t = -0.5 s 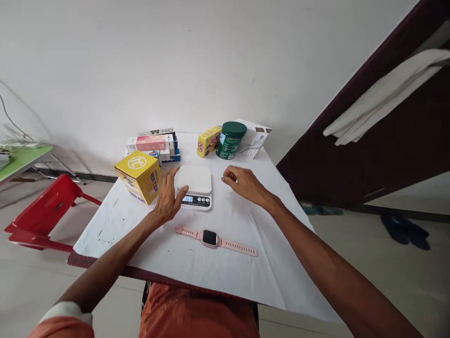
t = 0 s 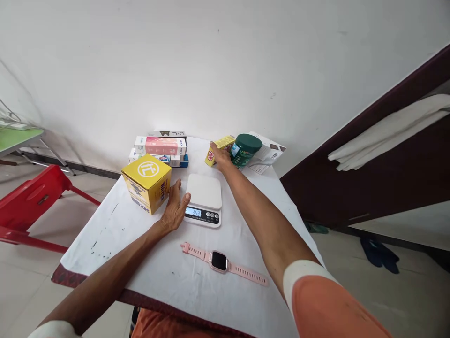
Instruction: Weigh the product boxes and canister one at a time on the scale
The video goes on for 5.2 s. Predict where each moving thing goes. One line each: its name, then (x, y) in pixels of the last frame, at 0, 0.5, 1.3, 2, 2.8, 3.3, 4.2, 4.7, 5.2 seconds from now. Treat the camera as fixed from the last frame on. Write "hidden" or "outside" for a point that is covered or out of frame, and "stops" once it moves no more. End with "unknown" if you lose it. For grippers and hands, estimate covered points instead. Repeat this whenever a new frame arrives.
flat yellow cereal box with cartoon: hidden hidden (213, 185) (214, 186) (214, 188) (213, 140) (191, 145) stops
dark green canister: (244, 150) (244, 150) (244, 150) (244, 150) (244, 150) (244, 150) (244, 150) (240, 154) (221, 172)

